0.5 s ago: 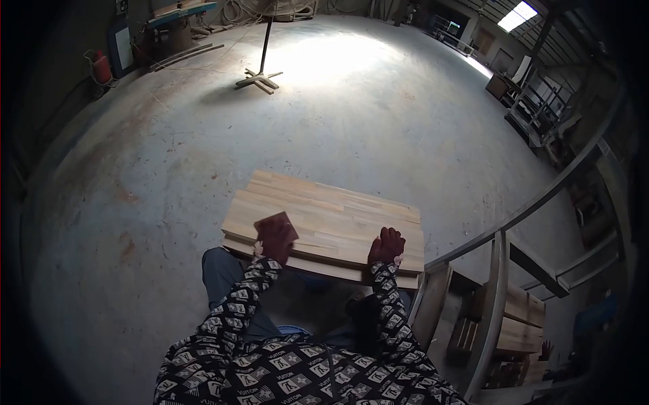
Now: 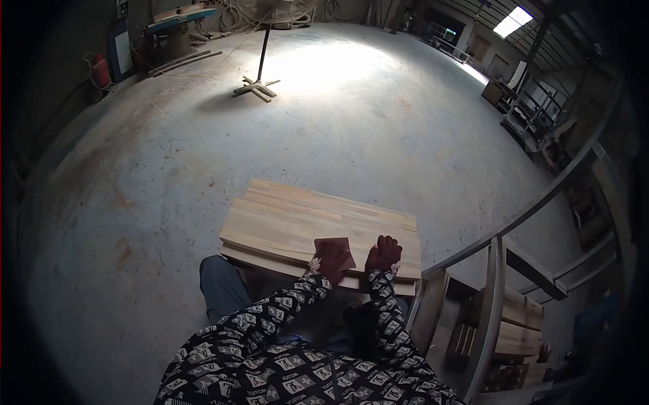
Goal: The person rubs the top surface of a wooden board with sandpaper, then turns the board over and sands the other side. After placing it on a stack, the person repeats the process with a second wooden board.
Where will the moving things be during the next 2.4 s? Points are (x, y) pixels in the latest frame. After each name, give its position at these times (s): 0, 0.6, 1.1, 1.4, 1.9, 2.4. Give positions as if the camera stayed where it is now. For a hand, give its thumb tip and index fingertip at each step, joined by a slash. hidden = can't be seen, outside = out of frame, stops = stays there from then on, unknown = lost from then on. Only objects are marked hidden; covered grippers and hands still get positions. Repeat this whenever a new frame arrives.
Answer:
reddish-brown sandpaper sheet: (334, 253) (295, 213) (250, 209) (321, 220) (252, 209) (325, 247)
left hand: (338, 267)/(342, 249) (309, 222)/(309, 213) (272, 219)/(273, 210) (333, 235)/(334, 222) (273, 215)/(275, 210) (333, 264)/(336, 245)

